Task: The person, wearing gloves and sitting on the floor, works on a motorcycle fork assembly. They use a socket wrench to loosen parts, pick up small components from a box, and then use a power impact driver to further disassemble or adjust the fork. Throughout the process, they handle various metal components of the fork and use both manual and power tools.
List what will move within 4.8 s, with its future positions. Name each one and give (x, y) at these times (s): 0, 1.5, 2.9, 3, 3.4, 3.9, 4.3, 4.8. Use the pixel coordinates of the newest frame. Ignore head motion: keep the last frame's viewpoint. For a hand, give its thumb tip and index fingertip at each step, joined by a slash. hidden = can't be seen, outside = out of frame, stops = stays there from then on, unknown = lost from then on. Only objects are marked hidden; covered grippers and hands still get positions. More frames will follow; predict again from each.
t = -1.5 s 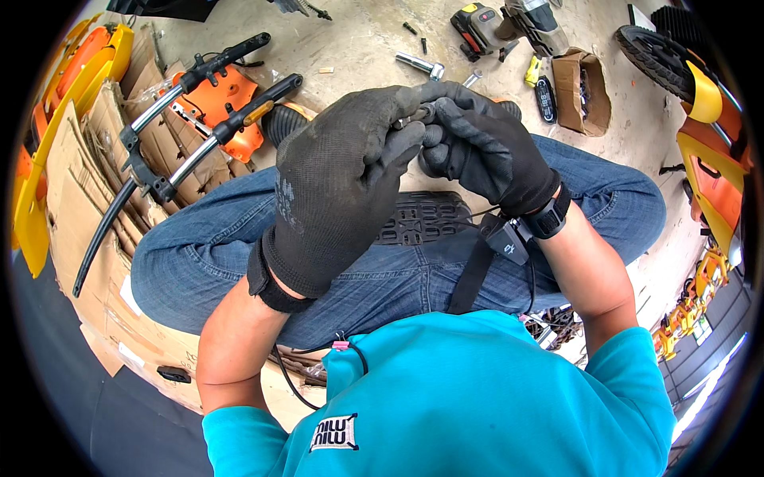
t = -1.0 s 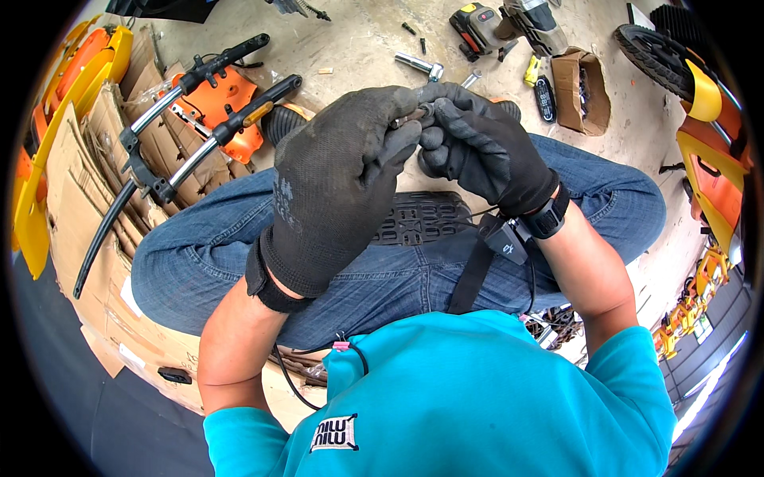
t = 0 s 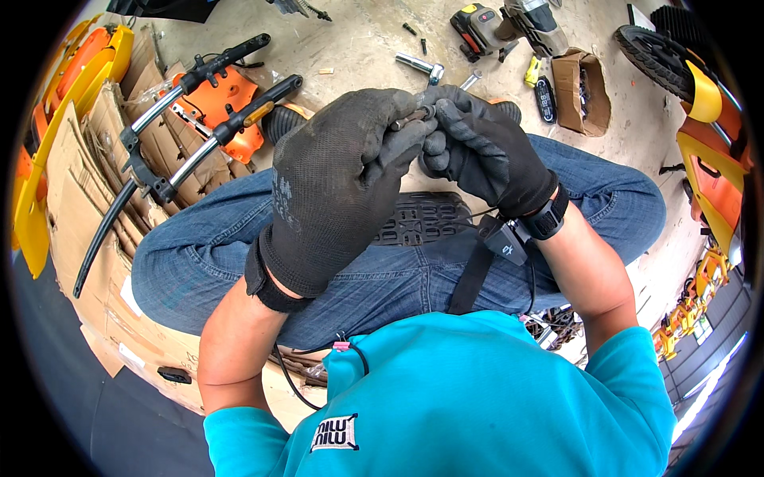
thin metal driver bit: (408, 119) (412, 120) (416, 122) (416, 122) (414, 122) (404, 101) (403, 105) (412, 110)
left hand: (420, 143)/(413, 111) (420, 141)/(412, 107) (409, 127)/(379, 141) (409, 127)/(379, 142) (402, 121)/(373, 146) (392, 115)/(384, 106) (401, 120)/(393, 108) (406, 131)/(399, 108)
right hand: (459, 103)/(423, 109) (461, 95)/(429, 121) (443, 110)/(429, 124) (444, 115)/(432, 125) (443, 113)/(431, 123) (457, 88)/(432, 110) (460, 95)/(424, 112) (460, 93)/(425, 110)

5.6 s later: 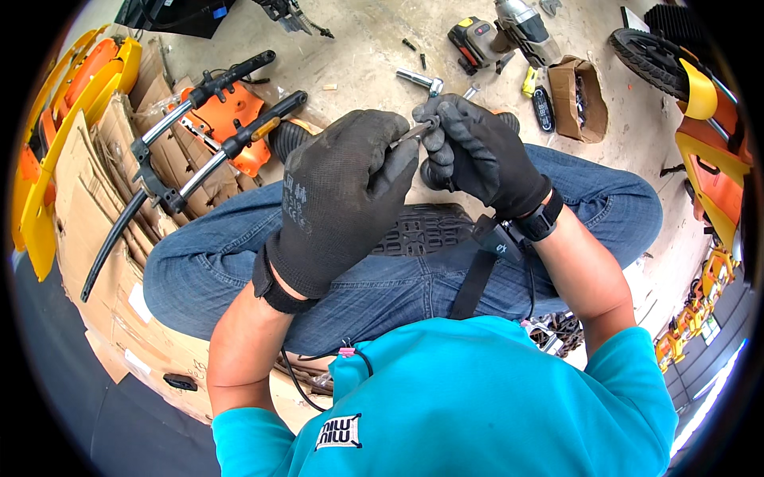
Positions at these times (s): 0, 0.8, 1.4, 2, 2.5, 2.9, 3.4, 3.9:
small dark socket adapter: (433, 123) (426, 131) (430, 133) (423, 141) hidden hidden hidden hidden
left hand: (404, 152)/(401, 129) (411, 160)/(398, 154) (413, 166)/(412, 133) (407, 167)/(409, 142) (387, 140)/(384, 123) (352, 108)/(345, 103) (242, 70)/(214, 65) (144, 163)/(132, 156)
right hand: (459, 107)/(422, 119) (453, 115)/(421, 121) (450, 119)/(417, 128) (443, 117)/(414, 131) (424, 81)/(418, 82) (376, 65)/(360, 87) (378, 72)/(369, 65) (374, 93)/(370, 86)

